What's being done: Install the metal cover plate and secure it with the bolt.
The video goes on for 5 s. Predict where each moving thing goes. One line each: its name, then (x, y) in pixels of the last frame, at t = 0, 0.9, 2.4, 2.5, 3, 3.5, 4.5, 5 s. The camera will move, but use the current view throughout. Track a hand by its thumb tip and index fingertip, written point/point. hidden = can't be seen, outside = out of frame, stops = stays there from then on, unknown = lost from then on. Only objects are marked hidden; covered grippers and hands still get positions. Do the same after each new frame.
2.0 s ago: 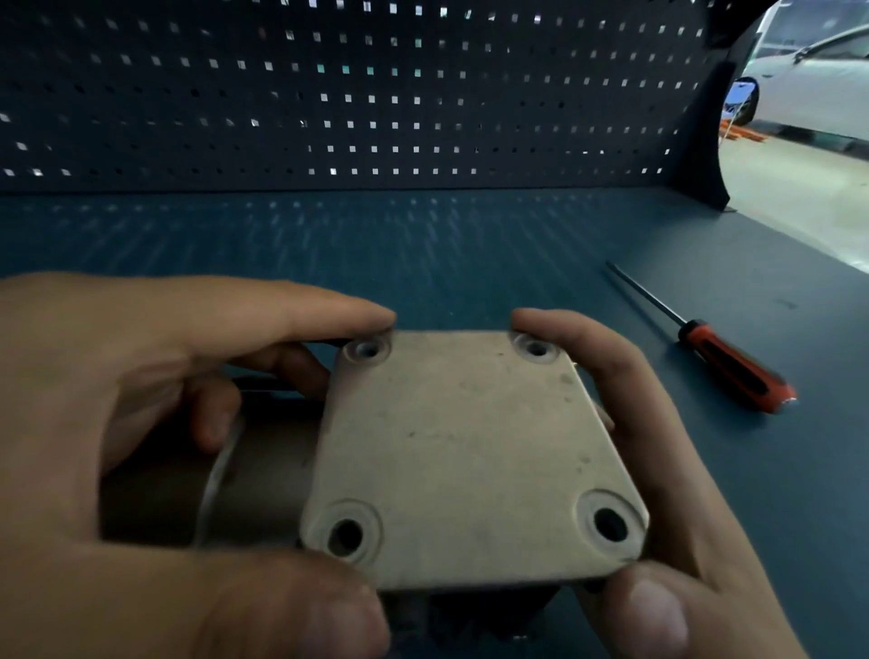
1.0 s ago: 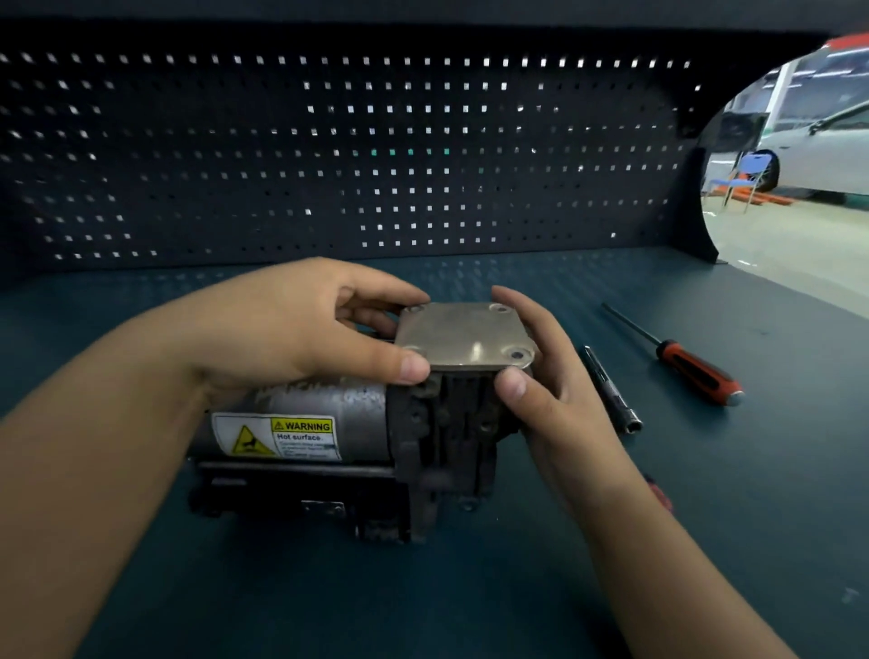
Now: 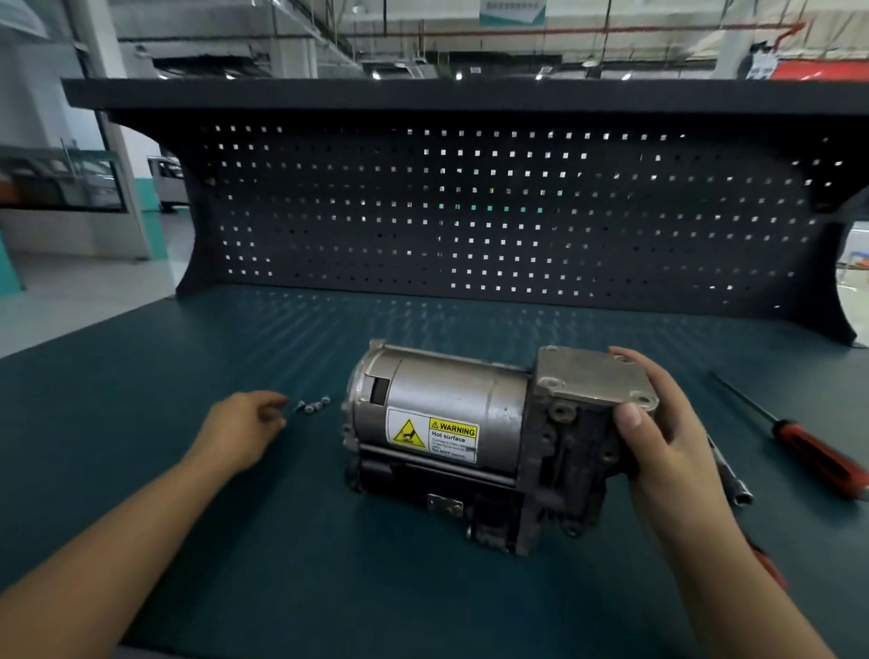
small metal bolt: (276, 410) (357, 287) hidden hidden hidden hidden (566, 347) (562, 345)
red-handled ratchet wrench: (760, 558) (760, 558) (760, 558) (760, 558) (709, 512) (682, 488) stops
left hand: (281, 417)/(282, 396) (366, 291)/(362, 288) (560, 371)/(568, 369) (568, 366)/(569, 360) (565, 368)/(562, 371) (566, 356)/(571, 357) (557, 336)/(573, 344) (552, 340)/(573, 336)
right hand: (612, 408)/(602, 351) (610, 406)/(605, 349) (608, 407)/(602, 348) (614, 409)/(601, 346) (698, 372)/(626, 340) (651, 482)/(688, 476) (635, 331)/(562, 355) (657, 530)/(707, 521)

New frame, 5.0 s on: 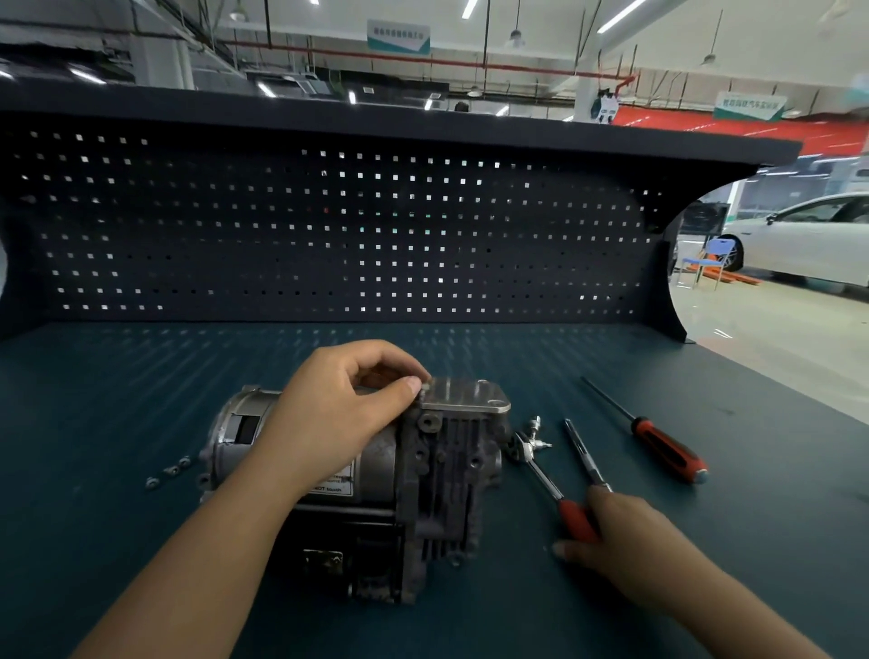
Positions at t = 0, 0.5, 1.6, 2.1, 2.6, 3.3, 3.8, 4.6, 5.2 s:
red-handled ratchet wrench: (565, 504) (602, 356) (576, 313) (576, 316) (562, 313) (571, 315) (579, 337) (569, 315) (564, 322)
left hand: (419, 380)/(437, 376) (421, 390)/(429, 383) (421, 389)/(414, 364) (416, 366)/(422, 349) (444, 345)/(464, 340) (428, 338)/(451, 342) (457, 337)/(455, 339) (446, 332)/(442, 342) (442, 336)/(443, 340)
right hand: (542, 548)/(583, 529) (612, 383)/(626, 361) (606, 316)/(595, 346) (633, 320)/(617, 349) (578, 327)/(562, 319) (605, 320)/(580, 323) (644, 399)/(605, 366) (587, 329)/(568, 314) (580, 356)/(569, 328)

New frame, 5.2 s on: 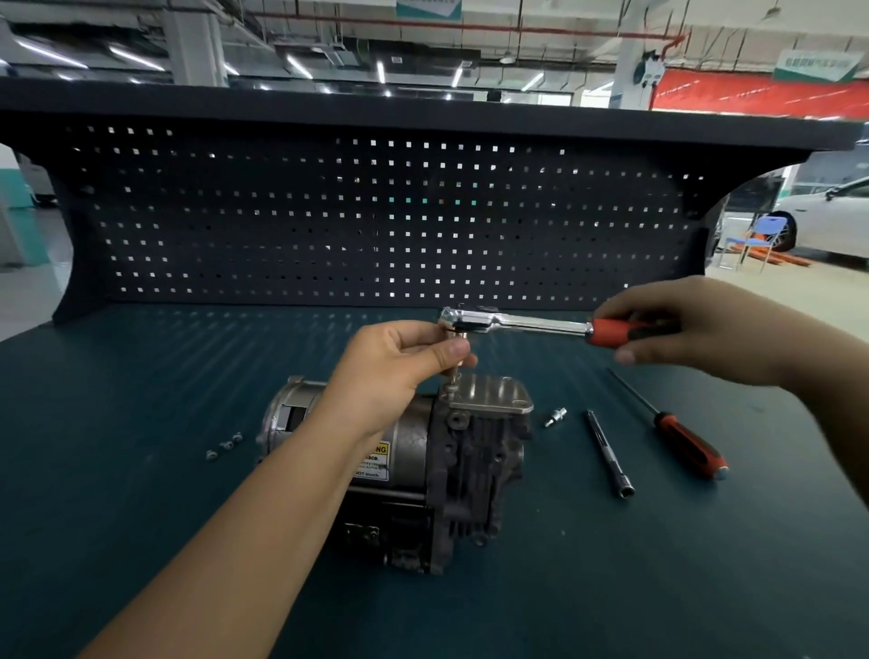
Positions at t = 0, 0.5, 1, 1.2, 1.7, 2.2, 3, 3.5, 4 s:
red-handled ratchet wrench: (587, 329) (601, 347) (607, 357) (558, 322) (579, 321) (584, 361) (598, 335) (594, 324) (595, 350)
left hand: (471, 342)/(472, 344) (477, 347)/(477, 344) (488, 348)/(486, 342) (493, 348)/(485, 346) (482, 334)/(482, 339) (478, 344)/(470, 335) (476, 341)/(472, 357) (477, 339)/(456, 352) (475, 332)/(468, 335)
right hand: (601, 362)/(591, 337) (633, 390)/(619, 367) (636, 406)/(629, 368) (590, 340)/(554, 323) (609, 338)/(576, 308) (630, 395)/(715, 331) (537, 314)/(530, 310) (543, 310)/(533, 306) (531, 320)/(537, 324)

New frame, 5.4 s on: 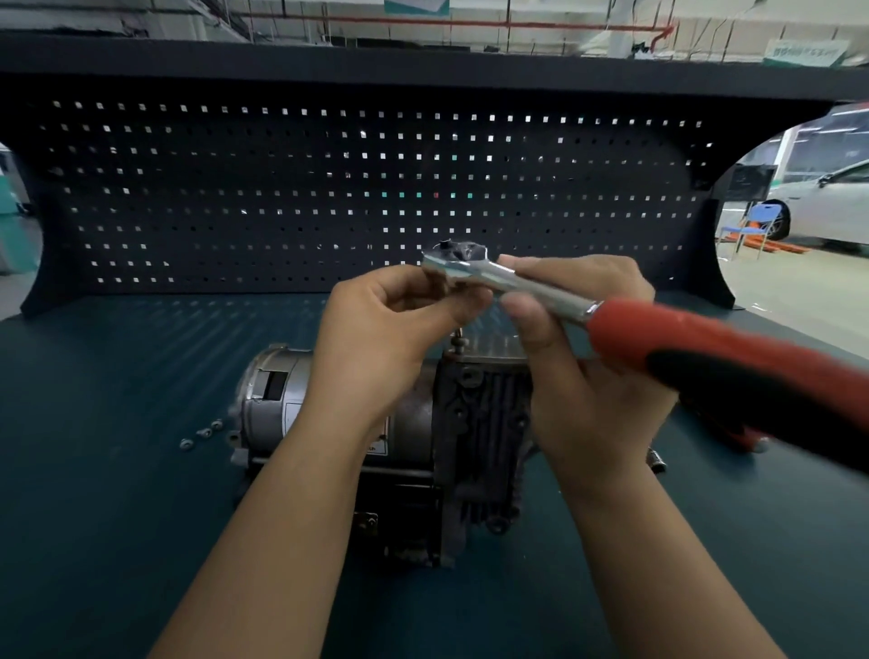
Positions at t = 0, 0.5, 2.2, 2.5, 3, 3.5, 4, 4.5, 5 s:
red-handled ratchet wrench: (592, 317) (625, 272) (634, 269) (618, 271) (613, 282) (621, 263) (619, 252) (650, 297) (654, 285)
left hand: (494, 293)/(481, 282) (482, 269)/(497, 301) (479, 284)/(481, 299) (472, 281)/(486, 303) (488, 291)/(471, 292) (478, 281)/(486, 307) (466, 277)/(476, 306) (529, 292)/(519, 314) (481, 301)/(481, 290)
right hand: (519, 282)/(518, 256) (568, 246)/(546, 246) (557, 249)/(557, 249) (566, 247)/(542, 247) (530, 260)/(562, 258) (558, 240)/(548, 247) (560, 233)/(542, 248) (568, 254)/(571, 251) (584, 247)/(584, 270)

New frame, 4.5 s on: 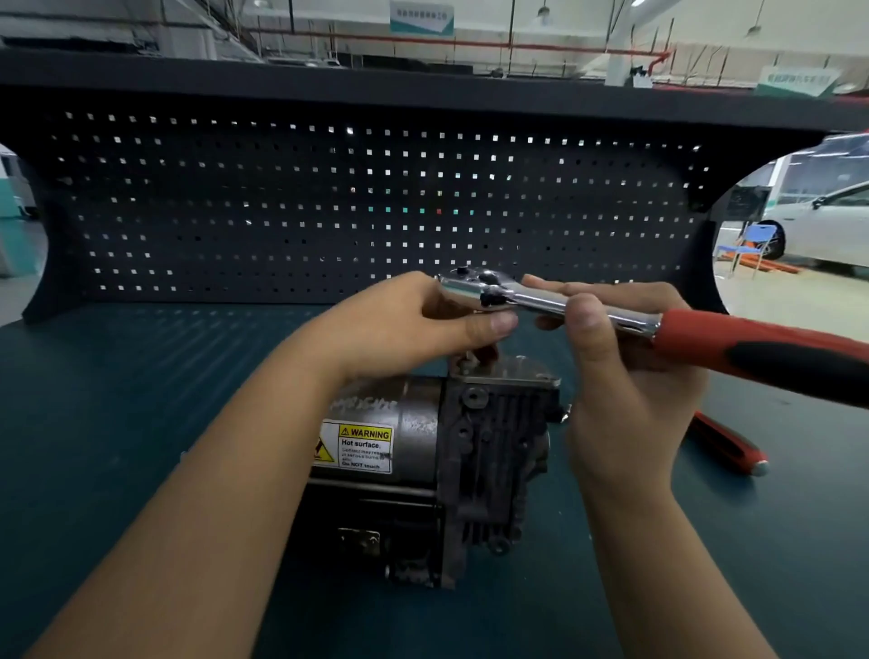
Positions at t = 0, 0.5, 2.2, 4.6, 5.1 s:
red-handled ratchet wrench: (654, 327) (658, 315) (570, 293) (553, 301) (571, 325)
left hand: (535, 318)/(524, 337) (488, 324)/(487, 312) (485, 326)/(486, 317) (484, 315)/(488, 324) (499, 315)/(489, 316)
right hand: (575, 283)/(578, 281) (589, 275)/(590, 298) (502, 298)/(494, 276) (561, 296)/(550, 297) (520, 277)/(610, 206)

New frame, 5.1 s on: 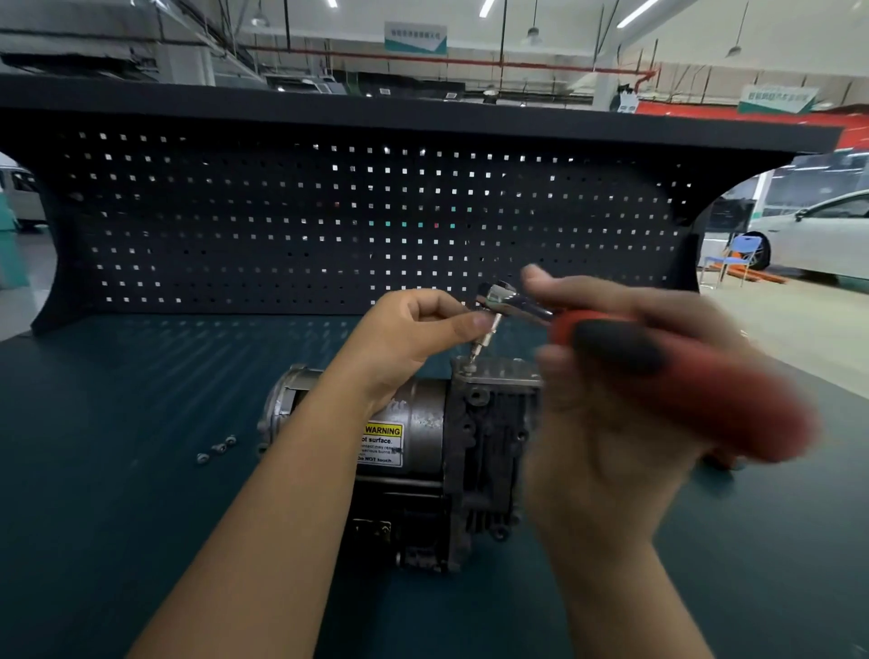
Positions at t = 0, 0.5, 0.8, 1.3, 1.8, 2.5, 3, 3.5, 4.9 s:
red-handled ratchet wrench: (559, 323) (509, 295) (588, 298) (585, 299) (580, 300) (562, 307) (599, 296) (553, 337) (620, 280)
left hand: (499, 320)/(490, 322) (493, 323)/(479, 319) (484, 317)/(477, 326) (491, 322)/(485, 318) (490, 331)/(480, 327) (491, 322)/(486, 330) (480, 319)/(487, 329) (483, 329)/(477, 325) (481, 320)/(483, 323)
right hand: (520, 287)/(585, 236) (480, 291)/(512, 233) (612, 282)/(605, 275) unknown

